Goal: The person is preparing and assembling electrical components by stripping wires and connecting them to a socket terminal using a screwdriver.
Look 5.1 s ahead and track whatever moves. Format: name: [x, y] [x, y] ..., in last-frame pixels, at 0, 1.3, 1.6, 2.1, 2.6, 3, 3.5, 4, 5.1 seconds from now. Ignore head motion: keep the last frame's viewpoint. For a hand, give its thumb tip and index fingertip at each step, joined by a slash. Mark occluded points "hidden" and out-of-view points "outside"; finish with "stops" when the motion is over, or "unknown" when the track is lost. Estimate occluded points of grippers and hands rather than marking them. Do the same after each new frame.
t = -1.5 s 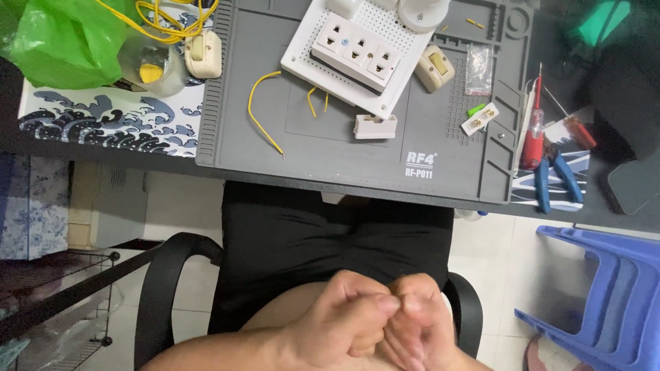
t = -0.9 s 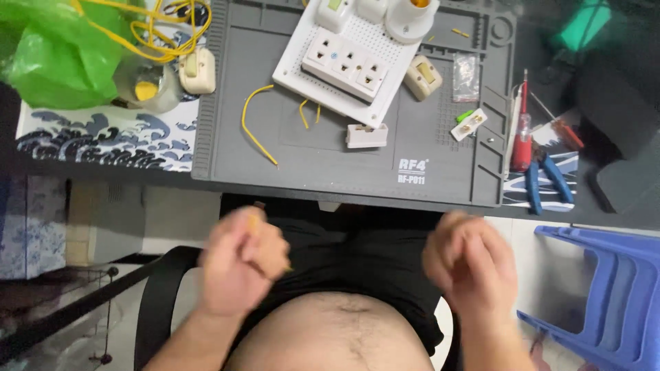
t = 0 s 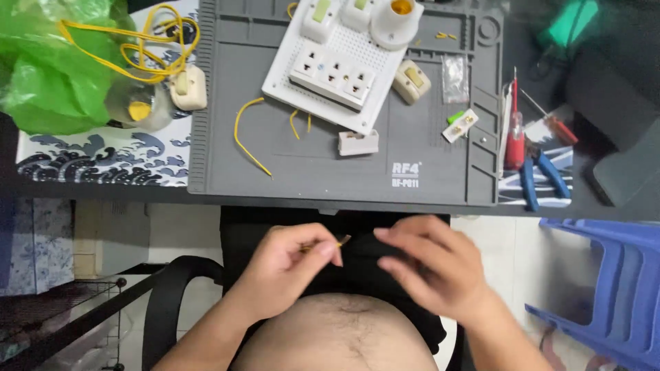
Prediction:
short yellow wire: [315, 246] [378, 289] [381, 290] [317, 277] [378, 290] [327, 249] [318, 250] [381, 297] [372, 281]
left hand: [332, 243]/[339, 265] [368, 288]/[375, 293] [376, 297]/[373, 309] [369, 293]/[375, 284] [371, 291]/[374, 306] [366, 281]/[372, 281] [358, 275]/[371, 275] [376, 299]/[370, 321] [362, 281]/[367, 281]
right hand: [383, 260]/[382, 233] [395, 287]/[393, 288] [395, 282]/[394, 286] [388, 287]/[388, 289] [395, 284]/[391, 284] [389, 285]/[389, 287] [398, 284]/[398, 276] [403, 288]/[396, 292] [396, 280]/[392, 271]

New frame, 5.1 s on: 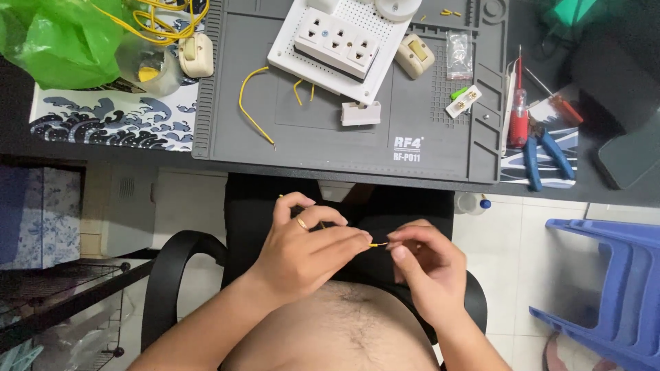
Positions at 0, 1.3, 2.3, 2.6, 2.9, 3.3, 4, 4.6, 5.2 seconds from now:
short yellow wire: [371, 245] hidden [253, 132] [251, 127] [247, 127] [247, 128] [224, 135] [237, 170] [217, 129]
white fuse holder socket base: [361, 113] [361, 113] [387, 133] [488, 60] [471, 60] stops
white electrical board with outlets and switches: [341, 29] [341, 29] [341, 29] [341, 29] [341, 29] [343, 16] [400, 29] [421, 106] [370, 126]
left hand: [361, 240]/[366, 242] [271, 161]/[275, 165] [254, 134]/[253, 127] [249, 131]/[249, 130] [250, 124]/[251, 125] [252, 121]/[252, 123] [217, 132]/[229, 137] [209, 134]/[213, 134] [217, 132]/[219, 131]
right hand: [396, 247]/[392, 239] [369, 220]/[365, 223] [386, 148]/[405, 136] [475, 79]/[501, 71] [419, 54]/[434, 43] [340, 79]/[358, 32] [400, 122]/[440, 64] [463, 168]/[431, 162] [386, 200]/[401, 149]

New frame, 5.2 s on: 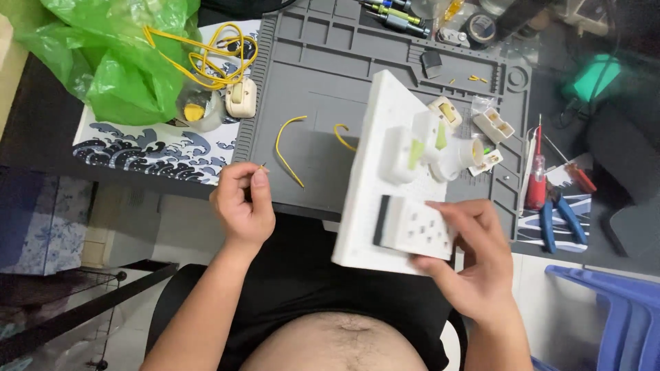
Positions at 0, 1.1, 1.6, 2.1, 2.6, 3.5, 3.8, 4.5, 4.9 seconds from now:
short yellow wire: [257, 171] [256, 189] [257, 188] [257, 188] [257, 189] [266, 206] [270, 212] [244, 165] [279, 187]
white fuse holder socket base: [493, 125] [493, 125] [493, 125] [493, 125] [493, 125] [493, 125] [493, 125] [493, 125] [508, 128]
white electrical board with outlets and switches: [400, 180] [377, 192] [346, 205] [369, 209] [379, 187] [372, 178] [363, 109] [345, 84] [345, 84]
left hand: [257, 174]/[257, 172] [268, 175]/[265, 173] [267, 175]/[265, 172] [268, 175]/[265, 174] [268, 175]/[267, 174] [260, 177]/[262, 175] [235, 177]/[235, 179] [242, 168]/[240, 173] [251, 170]/[253, 173]
right hand: [414, 257]/[431, 208] [387, 256]/[390, 221] [369, 258]/[363, 242] [389, 271]/[453, 202] [393, 255]/[451, 201] [385, 250]/[389, 237] [397, 176]/[396, 152] [490, 134]/[514, 101] [515, 143]/[521, 128]

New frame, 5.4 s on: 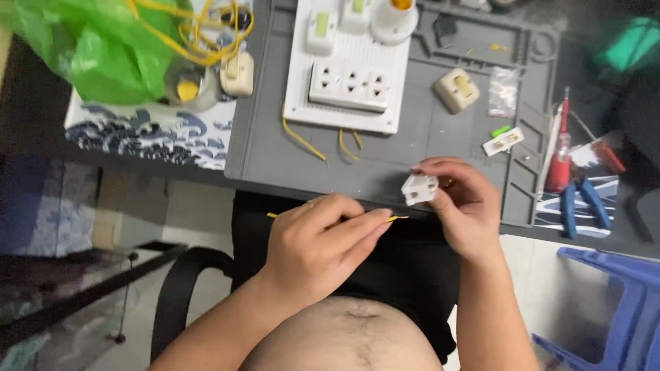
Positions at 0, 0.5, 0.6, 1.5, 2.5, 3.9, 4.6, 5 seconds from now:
short yellow wire: [345, 217] [381, 204] [383, 204] [395, 203] [384, 201] [357, 176] [382, 200] [385, 177]
white fuse holder socket base: [420, 189] [407, 196] [401, 197] [412, 196] [408, 190] [409, 181] [419, 176] [407, 182]
left hand: [384, 217]/[384, 214] [405, 219]/[395, 183] [402, 213]/[396, 184] [415, 205]/[418, 184] [376, 204]/[392, 189] [391, 194]/[384, 172] [401, 210]/[403, 172] [403, 194]/[406, 165]
right hand: [429, 189]/[426, 173] [415, 193]/[409, 180] [411, 193]/[403, 180] [423, 195]/[412, 176] [419, 190]/[417, 174] [411, 191]/[422, 180] [415, 182]/[428, 168] [401, 195]/[416, 184]

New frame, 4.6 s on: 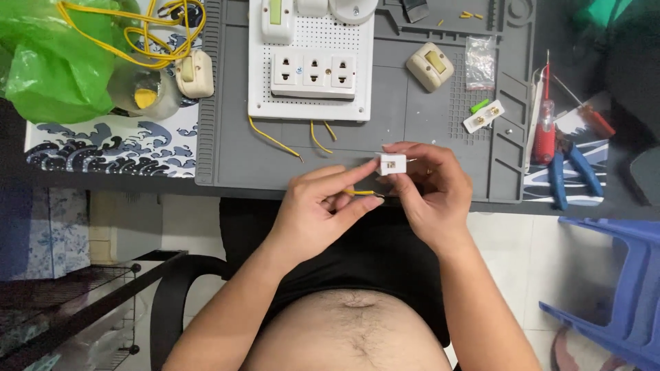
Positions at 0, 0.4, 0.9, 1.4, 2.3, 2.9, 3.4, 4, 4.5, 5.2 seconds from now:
short yellow wire: [357, 193] [356, 168] [356, 166] [332, 169] [337, 168] [376, 185] [374, 187] stops
white fuse holder socket base: [393, 164] [381, 171] [382, 173] [380, 184] [382, 174] [383, 182] [380, 187] stops
red tester screwdriver: [546, 116] [546, 116] [546, 116] [616, 94] [452, 211] [460, 199] [463, 198] stops
left hand: [377, 200]/[375, 161] [378, 184]/[376, 154] [375, 184]/[379, 160] [359, 190]/[367, 171] [359, 186]/[368, 162] [366, 190]/[382, 178] [374, 193]/[379, 182] stops
right hand: [389, 170]/[401, 154] [378, 185]/[392, 172] [575, 138]/[583, 135] [606, 129]/[618, 133] [482, 233]/[488, 214] [476, 206]/[478, 192] [476, 210]/[486, 193] [471, 210]/[489, 192] [484, 206]/[498, 191] [488, 209]/[503, 179]

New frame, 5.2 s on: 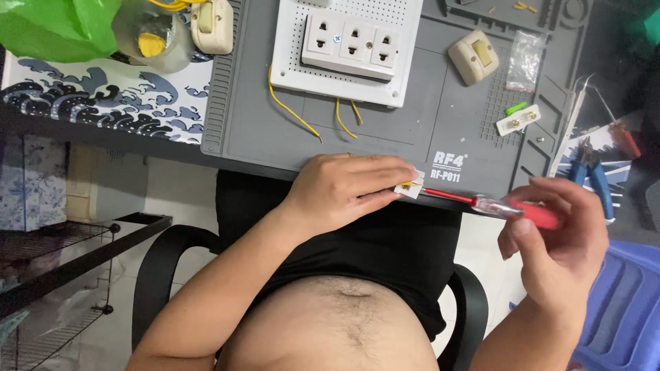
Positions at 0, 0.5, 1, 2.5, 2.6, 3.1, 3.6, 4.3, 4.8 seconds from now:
short yellow wire: [405, 183] [405, 182] [404, 181] [404, 180] [404, 180] [399, 165] [403, 166] stops
white fuse holder socket base: [410, 184] [411, 183] [410, 182] [410, 183] [410, 183] [407, 164] stops
red tester screwdriver: [494, 206] [496, 212] [497, 207] [495, 209] [497, 210] [537, 214] [479, 240] [473, 242] [464, 250]
left hand: [399, 187]/[413, 179] [400, 188]/[414, 177] [399, 185]/[412, 176] [398, 186]/[412, 176] [399, 187]/[412, 176] [398, 170]/[405, 157] [401, 171]/[411, 157] stops
right hand: [519, 217]/[539, 187] [522, 221]/[549, 201] [537, 217]/[544, 198] [505, 219]/[525, 209] [506, 218]/[525, 209] [529, 208]/[544, 202] [455, 238]/[465, 219] [449, 235]/[458, 217] [438, 236]/[455, 221]

